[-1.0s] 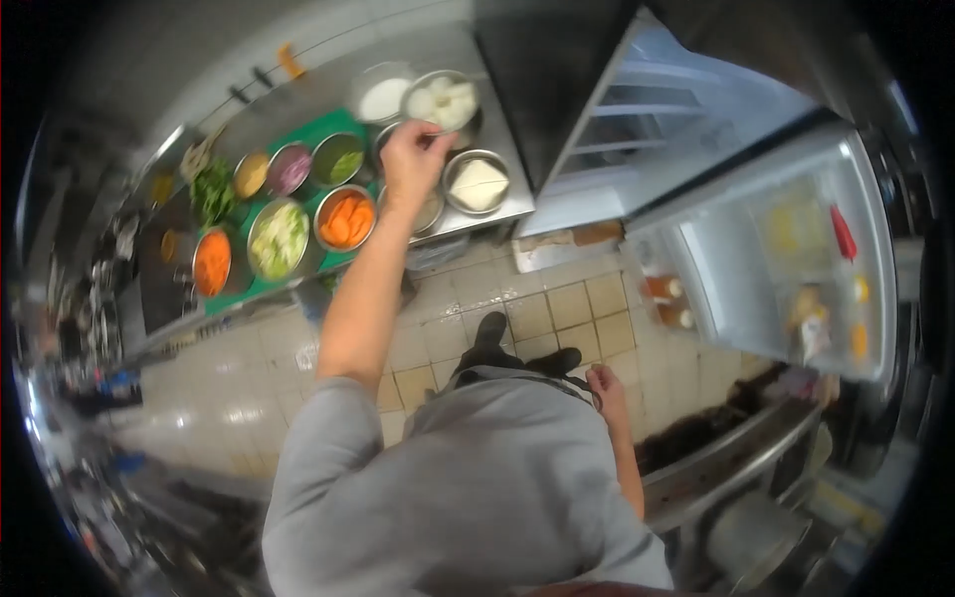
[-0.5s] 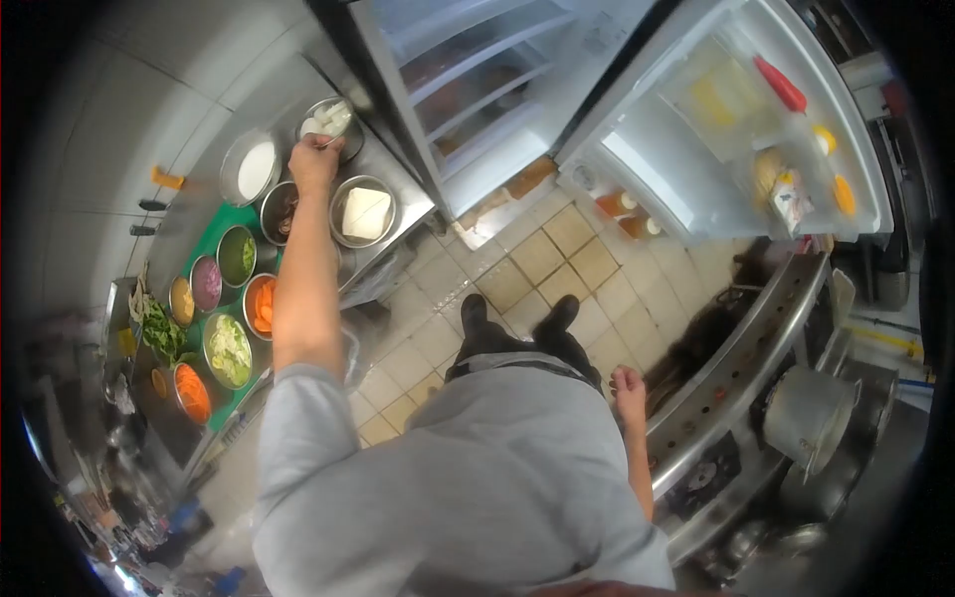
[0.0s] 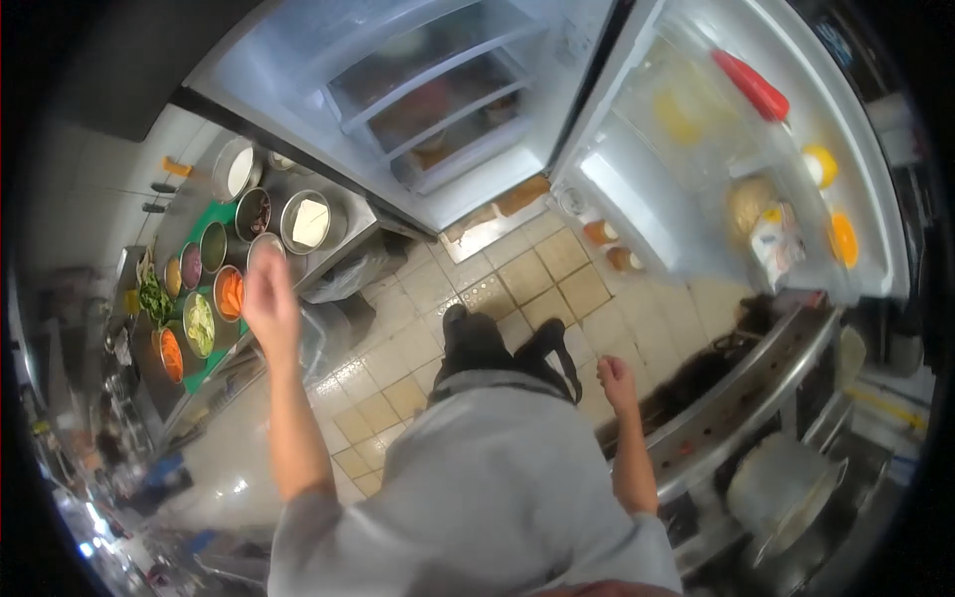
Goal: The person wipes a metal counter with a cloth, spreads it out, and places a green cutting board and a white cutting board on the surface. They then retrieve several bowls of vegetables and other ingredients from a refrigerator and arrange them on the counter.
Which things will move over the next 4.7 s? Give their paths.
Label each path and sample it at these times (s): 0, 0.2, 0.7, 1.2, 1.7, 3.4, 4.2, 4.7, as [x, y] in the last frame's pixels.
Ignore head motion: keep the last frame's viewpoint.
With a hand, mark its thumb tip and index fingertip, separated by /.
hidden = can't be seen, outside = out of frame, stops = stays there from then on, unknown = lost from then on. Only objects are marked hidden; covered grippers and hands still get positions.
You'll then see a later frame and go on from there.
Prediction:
metal bowl of shredded cabbage: hidden hidden hidden hidden [437, 79] hidden [536, 321] [496, 355]
metal bowl of broccoli: hidden hidden hidden hidden hidden hidden [406, 355] [313, 386]
left hand: [282, 260]/[278, 245] [372, 274]/[369, 264] [443, 125]/[428, 117] [425, 59]/[410, 50] [454, 91]/[437, 93] unknown
right hand: [600, 363]/[600, 360] [602, 354]/[603, 352] [563, 333]/[562, 331] [546, 308]/[545, 310] [529, 265]/[528, 259] unknown

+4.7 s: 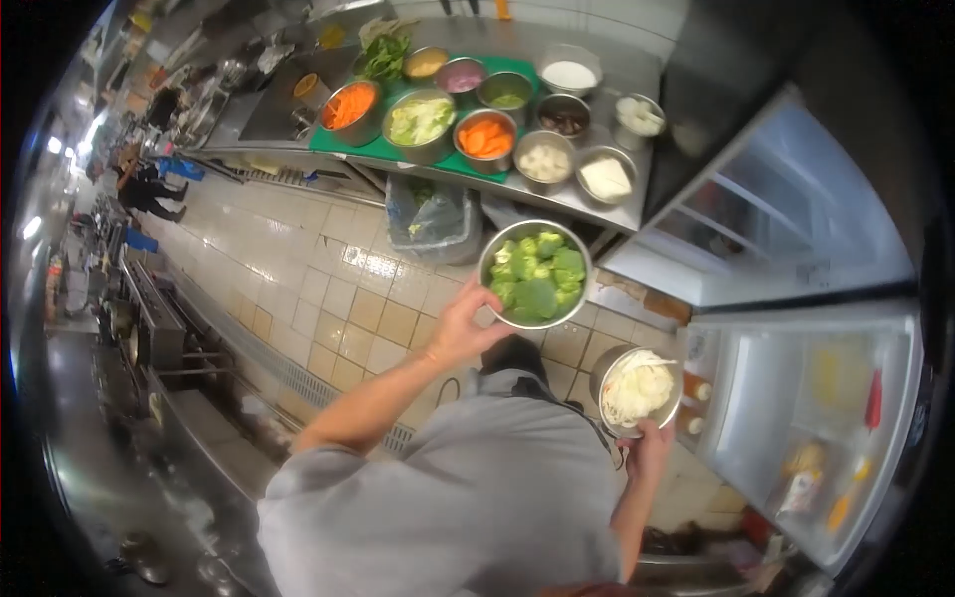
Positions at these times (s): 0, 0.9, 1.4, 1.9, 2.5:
metal bowl of shredded cabbage: [637, 390] [603, 320] [641, 342] [636, 273] [632, 173]
metal bowl of broccoli: [534, 275] [410, 185] [448, 58] [511, 38] [517, 47]
left hand: [512, 324]/[491, 308] [388, 243]/[368, 221] [437, 103]/[414, 92] [498, 59]/[484, 51] [505, 54]/[514, 44]
right hand: [642, 420]/[656, 398] [609, 354]/[634, 328] [651, 379]/[669, 348] [636, 292]/[660, 285] [638, 192]/[652, 191]

